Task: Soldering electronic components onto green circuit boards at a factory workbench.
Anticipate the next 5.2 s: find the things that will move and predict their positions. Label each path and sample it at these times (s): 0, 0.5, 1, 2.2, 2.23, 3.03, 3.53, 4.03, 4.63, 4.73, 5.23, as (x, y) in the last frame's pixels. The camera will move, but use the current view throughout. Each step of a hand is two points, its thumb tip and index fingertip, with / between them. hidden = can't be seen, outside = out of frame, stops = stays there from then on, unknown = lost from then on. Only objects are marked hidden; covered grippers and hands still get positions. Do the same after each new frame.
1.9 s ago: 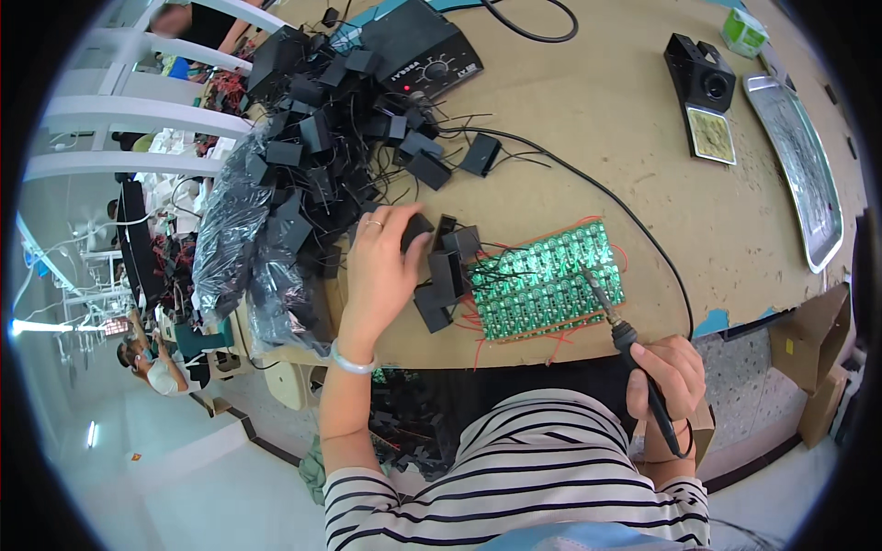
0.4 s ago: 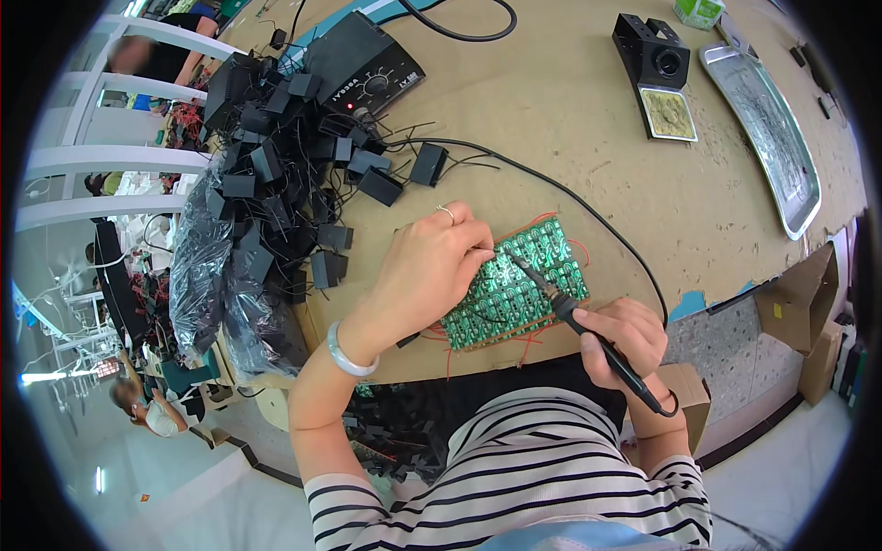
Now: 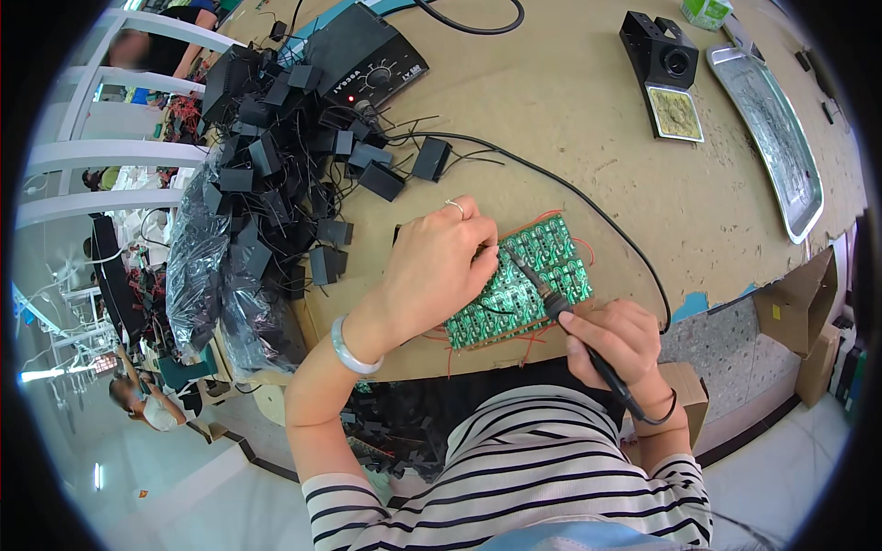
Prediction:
black soldering iron: (557, 306) (553, 307) (567, 311) (571, 318) (576, 317) (619, 327) (590, 330) (568, 323) (585, 332) (603, 326) (620, 262)
left hand: (490, 249)/(485, 247) (492, 252)/(486, 247) (490, 251)/(483, 248) (491, 254)/(484, 253) (490, 255)/(484, 253) (484, 324)/(500, 302) (489, 282)/(499, 275) (488, 278)/(492, 268) (496, 275)/(493, 274) (492, 274)/(492, 274) (488, 276)/(490, 276)
right hand: (576, 330)/(567, 314) (571, 339)/(558, 317) (584, 338)/(574, 320) (587, 344)/(577, 328) (594, 344)/(585, 330) (629, 355)/(629, 339) (607, 356)/(606, 339) (591, 348)/(585, 328) (598, 357)/(594, 343) (613, 355)/(612, 341) (592, 317)/(606, 301)

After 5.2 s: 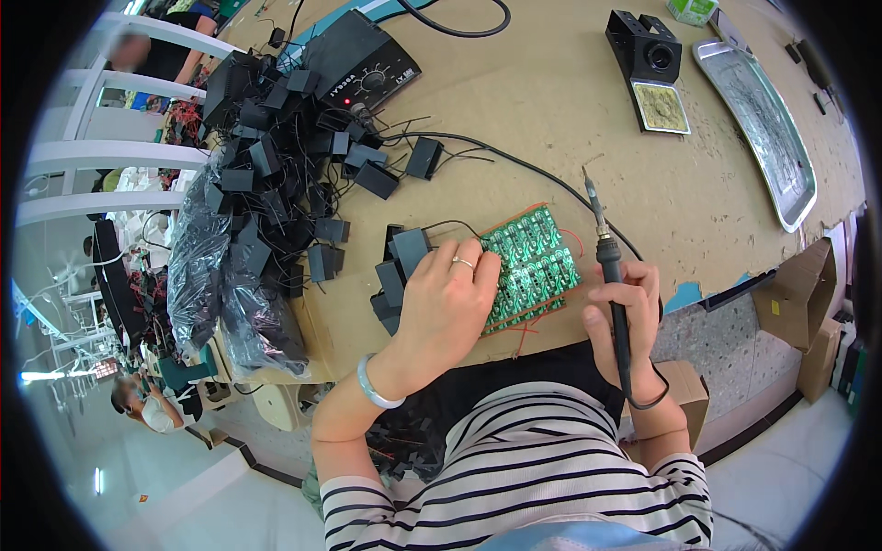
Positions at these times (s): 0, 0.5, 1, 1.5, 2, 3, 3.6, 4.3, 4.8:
black soldering iron: (609, 253) (633, 274) (652, 290) (647, 291) (598, 310) (552, 324) (595, 327) (601, 338) (575, 342)
green circuit board panel: (504, 274) (505, 273) (494, 291) stops
black box capacitor with leads: (411, 249) (405, 250) (406, 268) stops
black box capacitor with leads: (376, 180) (376, 180) (376, 180) hidden hidden hidden hidden (408, 264) (413, 252)
left hand: (481, 272)/(482, 270) (501, 322)/(499, 219) (495, 336)/(494, 243) (414, 170)/(412, 156) (482, 264)/(497, 248) (483, 272)/(474, 271) (474, 272)/(472, 270) (444, 331)/(452, 303) (473, 310)/(492, 280)
right hand: (583, 308)/(597, 292) (599, 326)/(616, 315) (626, 339)/(637, 334) (621, 341)/(634, 335) (618, 339)/(620, 319) (568, 346)/(558, 338) (607, 352)/(607, 338) (613, 363)/(615, 350) (592, 364)/(590, 352)

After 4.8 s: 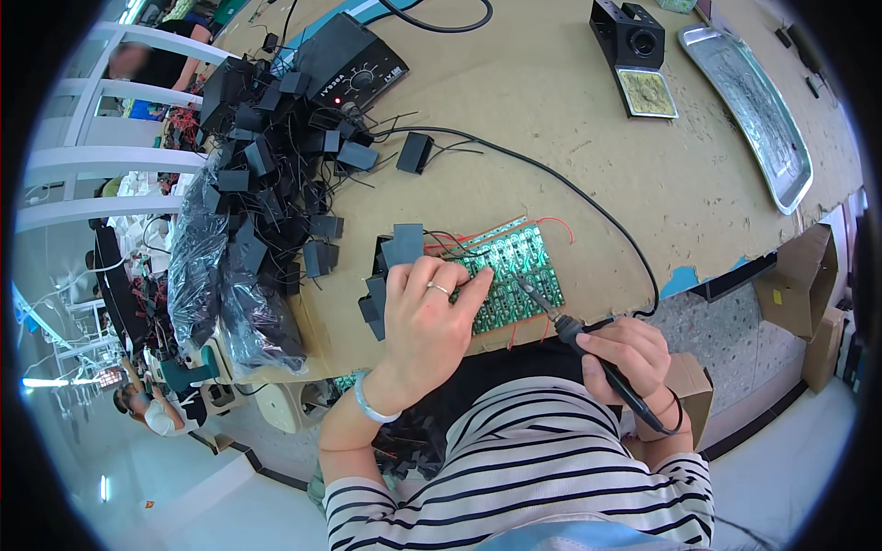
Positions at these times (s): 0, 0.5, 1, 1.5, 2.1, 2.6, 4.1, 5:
black soldering iron: (569, 329) (563, 325) (554, 332) (593, 330) (612, 320) (603, 323) (556, 306) (601, 323)
black box capacitor with leads: (320, 258) (320, 258) (320, 258) (320, 258) (320, 258) (335, 225) (434, 212) (438, 210)
left hand: (466, 300)/(483, 268) (481, 287)/(483, 274) (476, 291)/(483, 267) (477, 286)/(484, 270) (479, 272)/(467, 253) (326, 207)/(322, 207) (498, 246)/(490, 246) (473, 268)/(484, 254)
right hand: (588, 351)/(585, 339) (581, 347)/(578, 331) (572, 353)/(565, 343) (602, 356)/(598, 344) (625, 348)/(626, 332) (626, 349)/(624, 333) (571, 328)/(564, 323) (619, 347)/(619, 333)

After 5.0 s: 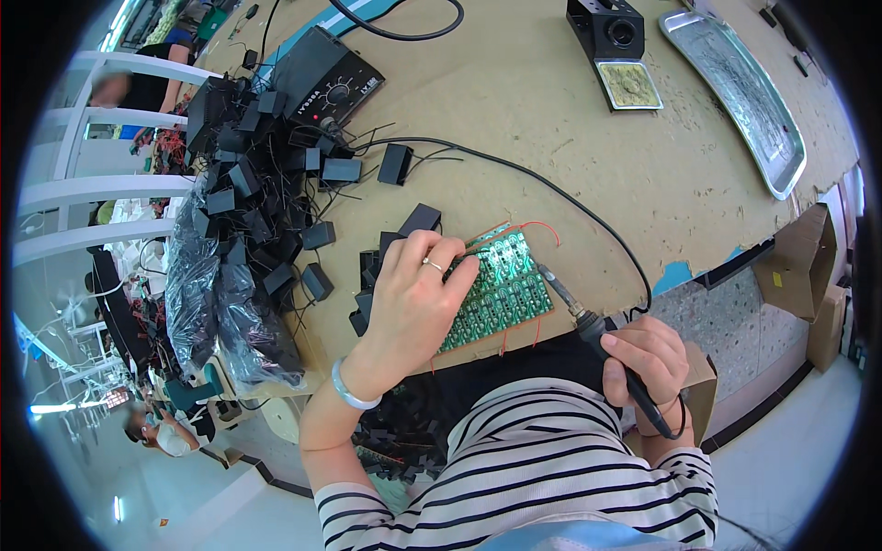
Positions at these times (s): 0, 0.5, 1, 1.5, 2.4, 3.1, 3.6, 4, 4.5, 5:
black soldering iron: (590, 326) (575, 319) (584, 322) (571, 331) (583, 331) (601, 325) (579, 326) (589, 330) (592, 320) (563, 300)
black box capacitor with leads: (278, 280) (278, 280) (278, 280) (278, 280) (278, 280) (278, 280) (282, 278) (339, 262) (416, 256) hidden
left hand: (459, 277)/(469, 263) (473, 257)/(473, 249) (465, 289)/(470, 272) (483, 280)/(484, 273) (484, 274)/(484, 272) (455, 273)/(453, 251) (300, 298)/(291, 307) (293, 291)/(291, 290) (454, 241)/(454, 242) (476, 262)/(484, 252)
right hand: (610, 350)/(609, 336) (591, 342)/(589, 329) (597, 346)/(597, 332) (589, 351)/(585, 339) (598, 355)/(597, 342) (617, 348)/(617, 335) (603, 351)/(600, 336) (606, 353)/(605, 339) (613, 341)/(610, 328) (586, 321)/(579, 306)

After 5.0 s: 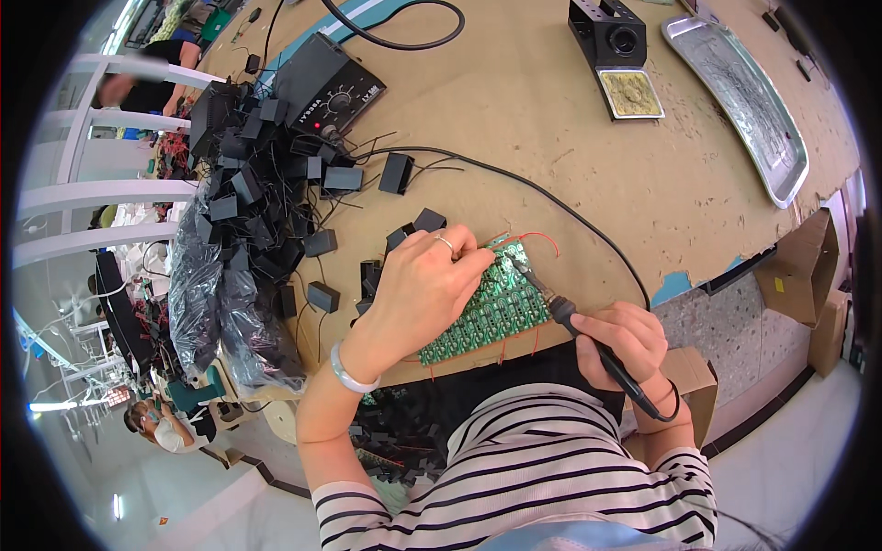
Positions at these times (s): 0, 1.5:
black soldering iron: (562, 310) (594, 330)
left hand: (477, 271)/(484, 261) (470, 271)/(470, 246)
right hand: (584, 330)/(577, 316) (607, 355)/(606, 339)

